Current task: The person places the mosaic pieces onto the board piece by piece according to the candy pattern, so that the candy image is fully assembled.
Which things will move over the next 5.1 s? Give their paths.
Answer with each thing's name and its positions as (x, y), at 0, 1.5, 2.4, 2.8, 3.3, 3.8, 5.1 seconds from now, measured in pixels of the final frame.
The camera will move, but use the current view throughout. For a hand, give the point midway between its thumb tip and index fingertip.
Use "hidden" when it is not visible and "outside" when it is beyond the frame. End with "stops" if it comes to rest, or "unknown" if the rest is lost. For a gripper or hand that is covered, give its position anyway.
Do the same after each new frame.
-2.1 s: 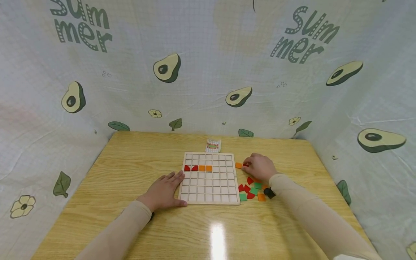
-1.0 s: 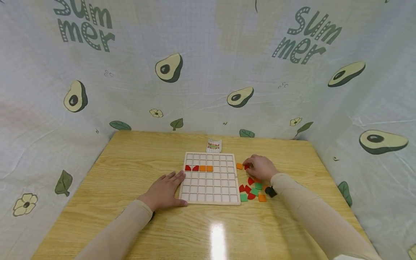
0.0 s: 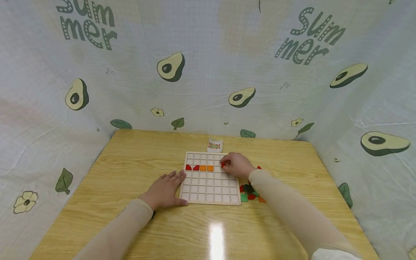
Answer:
red quarter-circle tile: (252, 181) (252, 181) (251, 181) (250, 179) (248, 174) (233, 168) (225, 170)
right hand: (223, 167) (246, 166) (252, 183) (252, 182) (250, 177) (234, 171) (226, 171)

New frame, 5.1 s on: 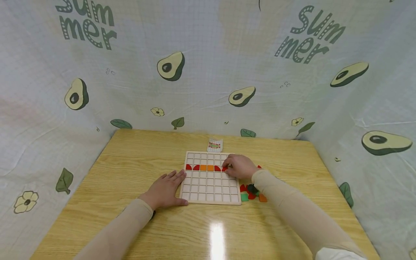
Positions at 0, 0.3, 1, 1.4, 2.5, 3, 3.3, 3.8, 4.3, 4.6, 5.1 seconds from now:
orange square tile: (241, 166) (241, 166) (241, 166) (241, 166) (244, 167) (223, 165) (202, 168) (190, 173) stops
right hand: (226, 170) (227, 170) (256, 170) (246, 168) (245, 169) (223, 168) (201, 171) (190, 174) (188, 175) (188, 175) (205, 173)

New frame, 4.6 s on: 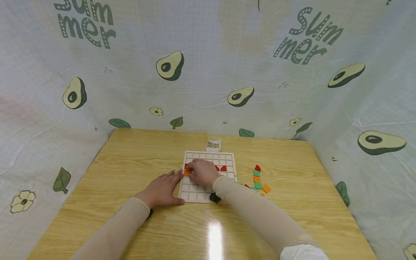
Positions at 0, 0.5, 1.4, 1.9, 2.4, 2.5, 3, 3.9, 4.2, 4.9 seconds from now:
green square tile: (257, 173) (257, 173) (257, 173) (257, 173) (257, 172) (257, 172) (250, 168) (197, 172) stops
right hand: (187, 174) (204, 172) (261, 175) (260, 174) (261, 175) (261, 175) (252, 170) (197, 174) (194, 175) (203, 174)

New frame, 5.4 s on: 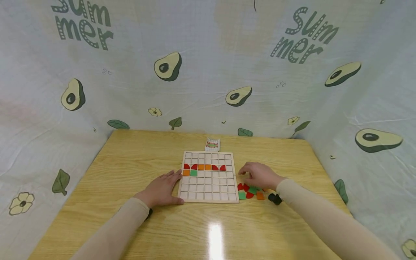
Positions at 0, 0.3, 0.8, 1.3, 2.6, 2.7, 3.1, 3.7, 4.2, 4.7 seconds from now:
green square tile: (257, 185) (257, 185) (255, 183) (255, 182) (201, 173) stops
right hand: (243, 180) (258, 186) (258, 186) (257, 186) (202, 174) (202, 174) (205, 174) (243, 184) (255, 191) (256, 189)

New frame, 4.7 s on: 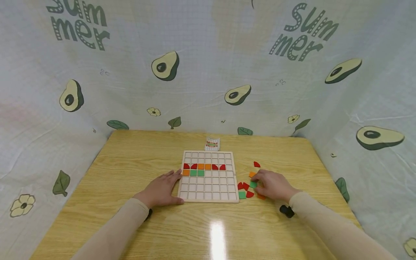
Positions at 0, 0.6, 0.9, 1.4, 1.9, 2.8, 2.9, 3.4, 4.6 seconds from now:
green square tile: (253, 185) (253, 184) (253, 183) (241, 176) (210, 172) stops
right hand: (256, 188) (256, 187) (256, 186) (243, 179) (212, 173) (222, 179) (229, 183) (246, 199) (248, 192)

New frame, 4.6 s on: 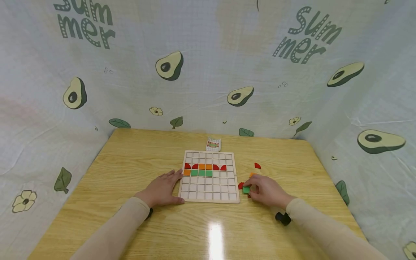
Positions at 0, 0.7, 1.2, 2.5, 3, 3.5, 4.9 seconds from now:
green square tile: (246, 190) (227, 175) (217, 174) stops
orange square tile: hidden hidden hidden (266, 187) (266, 186) (265, 186) (225, 174)
right hand: (249, 193) (229, 178) (219, 175) (267, 190) (268, 189) (268, 189) (226, 176)

